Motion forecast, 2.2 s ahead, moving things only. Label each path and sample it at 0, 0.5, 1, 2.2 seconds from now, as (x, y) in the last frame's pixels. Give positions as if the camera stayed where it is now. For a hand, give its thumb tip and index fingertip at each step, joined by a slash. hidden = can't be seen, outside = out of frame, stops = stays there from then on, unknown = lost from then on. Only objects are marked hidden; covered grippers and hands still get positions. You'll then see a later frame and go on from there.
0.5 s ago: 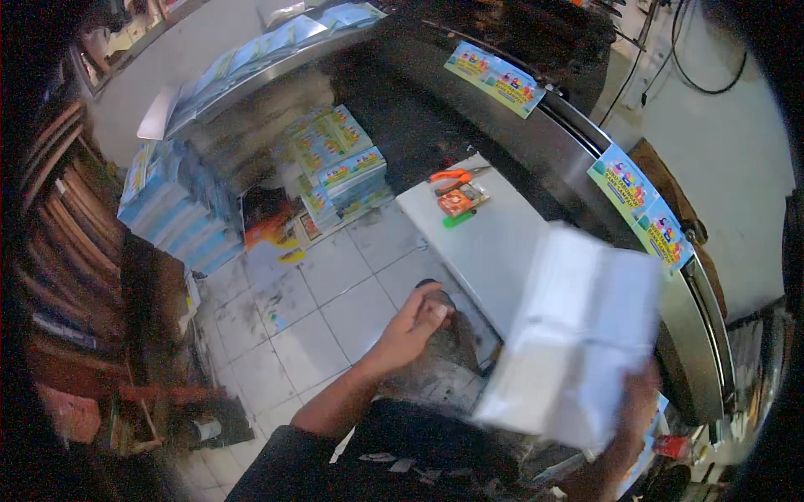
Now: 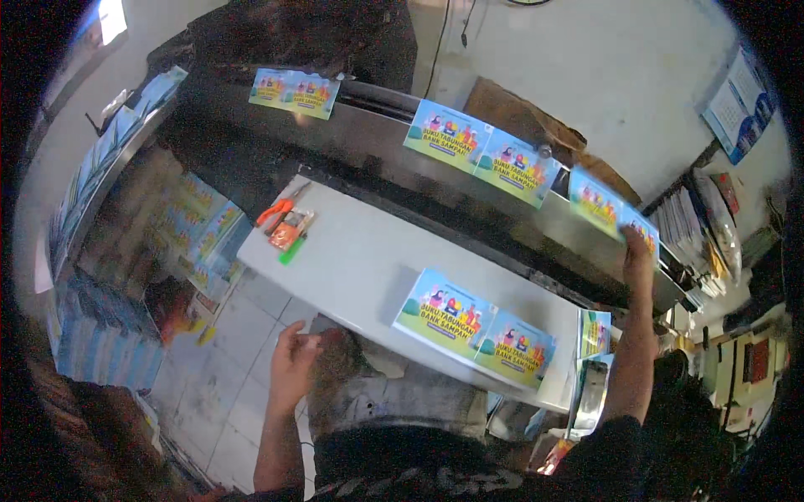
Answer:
colorful printed booklet with white inner pages: (612, 211) (594, 234) (594, 234) hidden
left hand: (314, 340)/(306, 322) outside (406, 271)/(393, 252) (408, 274)/(400, 269)
right hand: (634, 240)/(632, 224) (569, 297)/(568, 274) (512, 346)/(513, 318) (514, 349)/(518, 323)

